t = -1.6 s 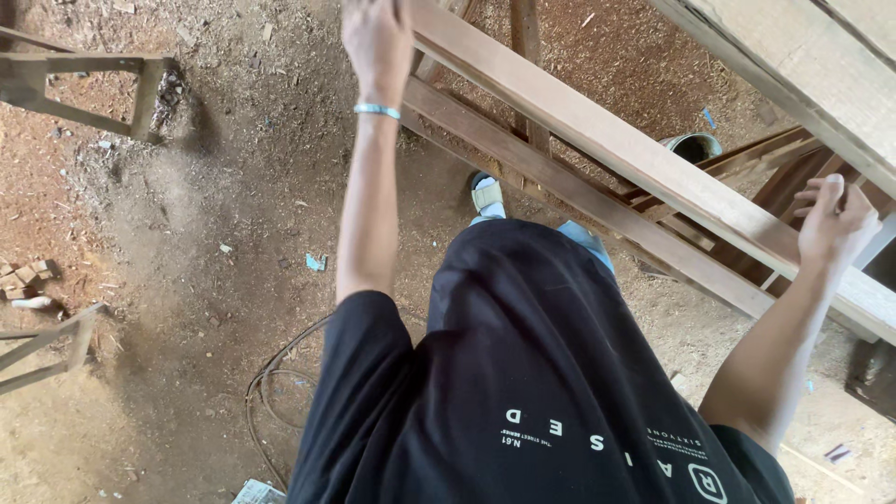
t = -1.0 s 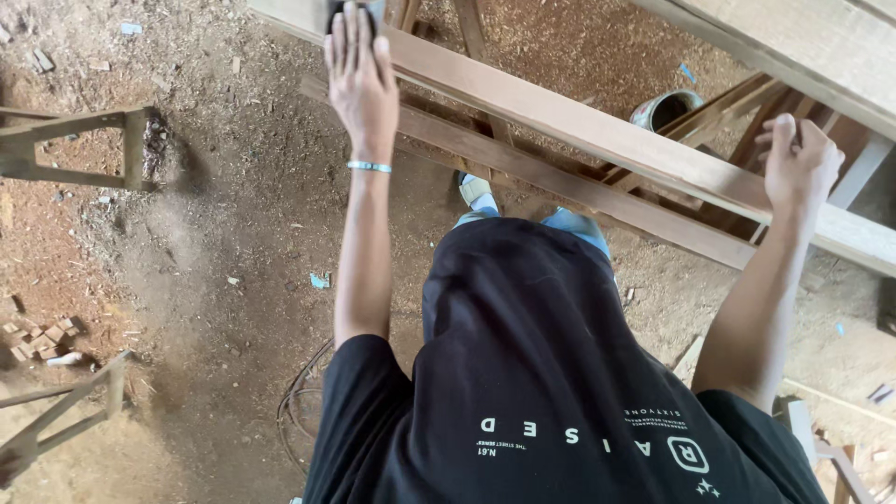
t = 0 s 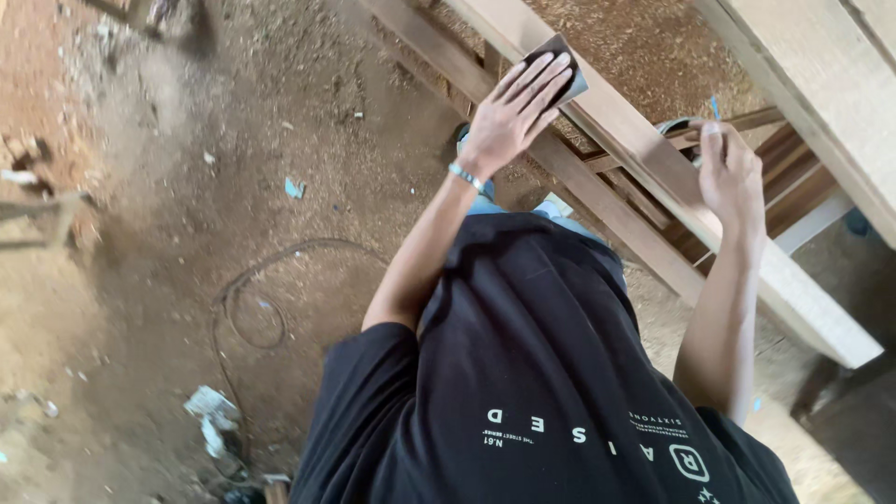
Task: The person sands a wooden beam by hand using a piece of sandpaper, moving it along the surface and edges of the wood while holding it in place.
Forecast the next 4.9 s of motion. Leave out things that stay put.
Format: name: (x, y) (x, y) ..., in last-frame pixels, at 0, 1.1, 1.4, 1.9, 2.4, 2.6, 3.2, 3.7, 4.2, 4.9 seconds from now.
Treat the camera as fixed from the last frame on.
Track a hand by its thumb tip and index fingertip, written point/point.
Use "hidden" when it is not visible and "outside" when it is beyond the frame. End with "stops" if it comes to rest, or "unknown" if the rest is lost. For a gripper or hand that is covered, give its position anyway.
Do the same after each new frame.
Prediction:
dark folded sandpaper: (556, 73) (621, 83) (627, 81) (636, 79) (645, 77) (648, 76) (647, 76) hidden hidden outside
long pale wooden beam: (630, 143) (678, 148) (674, 149) (689, 149) (704, 156) (708, 158) (709, 159) (658, 136) (643, 134) (631, 123)
left hand: (558, 111)/(565, 69) (615, 114)/(636, 95) (581, 61)/(570, 59) (562, 44)/(549, 63) unknown
right hand: (714, 128)/(697, 123) (622, 138)/(656, 96) (621, 136)/(656, 97) (630, 136)/(664, 99) (633, 136)/(672, 102) (635, 137)/(674, 103) (636, 134)/(673, 103) (639, 129)/(666, 98) (609, 116)/(645, 83) (554, 70)/(595, 24)

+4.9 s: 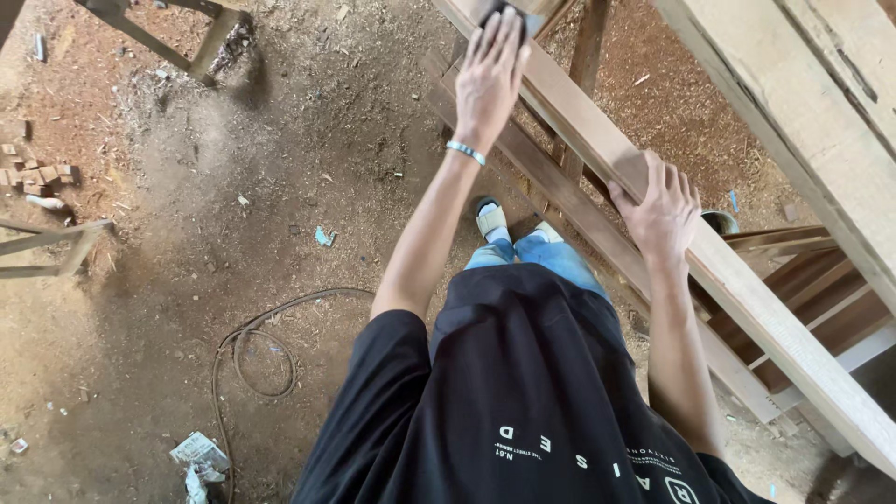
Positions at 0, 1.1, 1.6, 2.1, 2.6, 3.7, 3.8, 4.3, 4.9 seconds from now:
dark folded sandpaper: (510, 21) (485, 19) (479, 19) (475, 40) (466, 18) outside outside outside outside
long pale wooden beam: (686, 241) (686, 235) (672, 248) (664, 250) (657, 247) (644, 244) (642, 243) (655, 243) (653, 244)
left hand: (531, 55)/(523, 21) (501, 54)/(501, 19) (479, 52)/(485, 21) (468, 67)/(481, 44) (462, 43)/(473, 19) (424, 12)/outside (425, 11)/outside outside outside
right hand: (611, 183)/(652, 152) (605, 172)/(638, 140) (600, 142)/(612, 146) (597, 143)/(599, 158) (603, 144)/(604, 168) (611, 142)/(606, 175) (612, 139)/(606, 176) (625, 126)/(614, 185) (613, 127)/(604, 175)

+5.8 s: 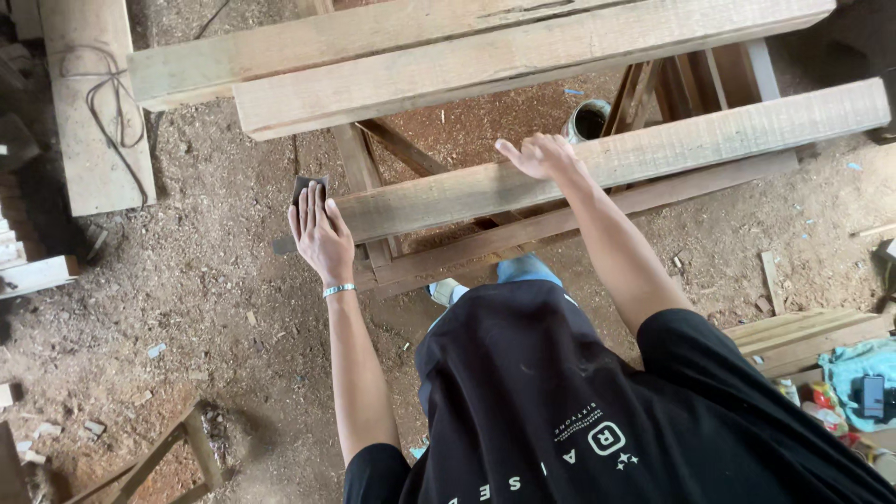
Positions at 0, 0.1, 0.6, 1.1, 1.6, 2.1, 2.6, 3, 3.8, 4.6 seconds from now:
dark folded sandpaper: (309, 195) (309, 193) (310, 195) (310, 202) (335, 205) (588, 201) (720, 156) (726, 132) (597, 113) (625, 117)
long pale wooden beam: (595, 165) (594, 168) (594, 174) (592, 171) (608, 162) (593, 160) (593, 160) (612, 139) (572, 136) (575, 160)
left hand: (327, 199)/(320, 185) (327, 198)/(321, 184) (326, 199)/(323, 189) (325, 201)/(322, 193) (355, 203)/(348, 194) (563, 193)/(563, 207) (589, 145)/(577, 120) (580, 148)/(572, 118) (574, 154)/(558, 120) (566, 133)/(551, 122)
right hand: (501, 143)/(538, 170) (503, 145)/(539, 172) (505, 149)/(542, 172) (504, 144)/(543, 166) (505, 138)/(534, 154) (592, 192)/(575, 188) (708, 149)/(708, 154) (719, 139)/(728, 119) (592, 122)/(589, 111) (608, 137)/(606, 109)

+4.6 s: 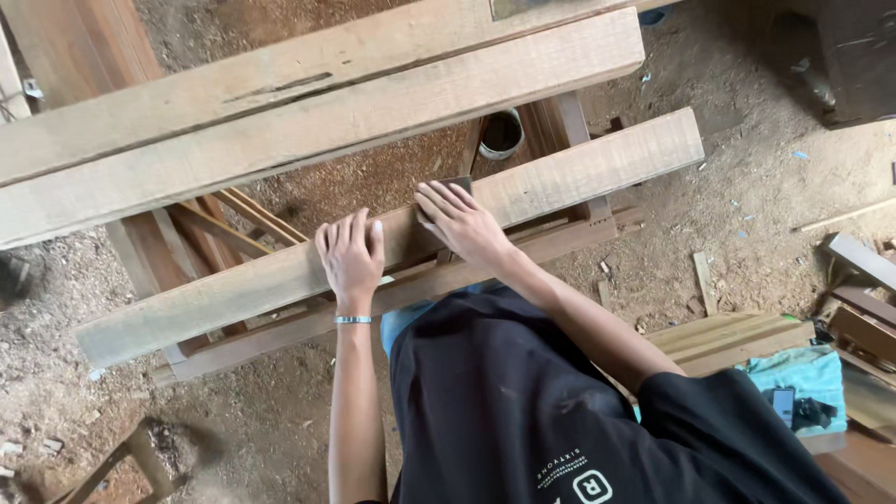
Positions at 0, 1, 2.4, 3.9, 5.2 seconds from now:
dark folded sandpaper: (448, 196) (436, 233) (578, 213) (544, 196) (589, 196)
long pale wooden beam: (420, 231) (420, 236) (445, 226) (466, 223) (473, 223)
left hand: (378, 222)/(365, 207) (373, 225)/(365, 235) (401, 232)/(387, 218) (457, 257)/(408, 210) (456, 261)/(407, 214)
right hand: (428, 222)/(423, 190) (412, 246)/(420, 214) (538, 226)/(543, 200) (514, 208)/(521, 179) (541, 222)/(565, 176)

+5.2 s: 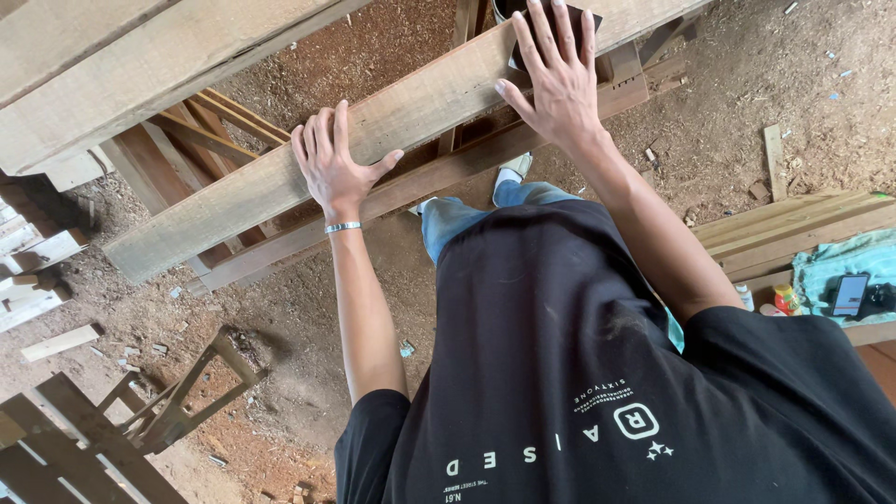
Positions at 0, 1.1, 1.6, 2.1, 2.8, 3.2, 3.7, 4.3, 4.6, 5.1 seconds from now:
dark folded sandpaper: (556, 35) (552, 34) (536, 41) (422, 132) (453, 113) (594, 26) outside outside outside outside
long pale wooden beam: (427, 104) (422, 114) (410, 120) (380, 144) (386, 144) (389, 130) (380, 140) (375, 151) (364, 148) (362, 150)
left hand: (404, 151)/(340, 101) (404, 156)/(341, 109) (399, 162)/(346, 109) (384, 180)/(338, 128) (381, 178)/(336, 128) (340, 116)/(328, 101) (295, 124)/(306, 135) (302, 128)/(309, 137) (298, 121)/(312, 134) (301, 121)/(310, 133)
right hand: (497, 83)/(521, 13) (516, 63)/outside (500, 57)/(530, 5) (396, 151)/(410, 105) (426, 137)/(442, 90) (547, 61)/(582, 3) outside outside outside outside

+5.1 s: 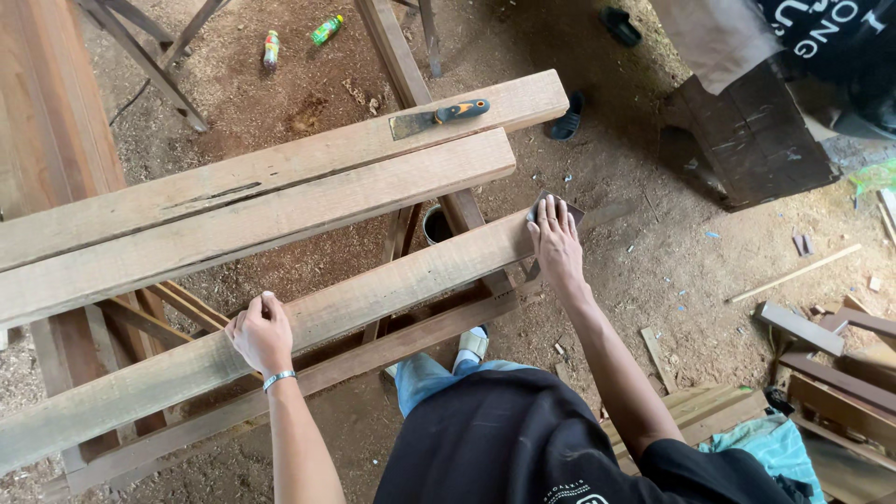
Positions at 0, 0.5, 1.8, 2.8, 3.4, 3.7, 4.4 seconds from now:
dark folded sandpaper: (556, 214) (555, 213) (561, 224) (562, 232) (552, 221) (545, 226) (548, 227)
right hand: (530, 224)/(546, 198) (536, 220)/(547, 195) (545, 233)/(553, 211) (547, 240)/(555, 218) (535, 228)/(541, 206) (526, 236)/(532, 213) (531, 236)/(535, 214)

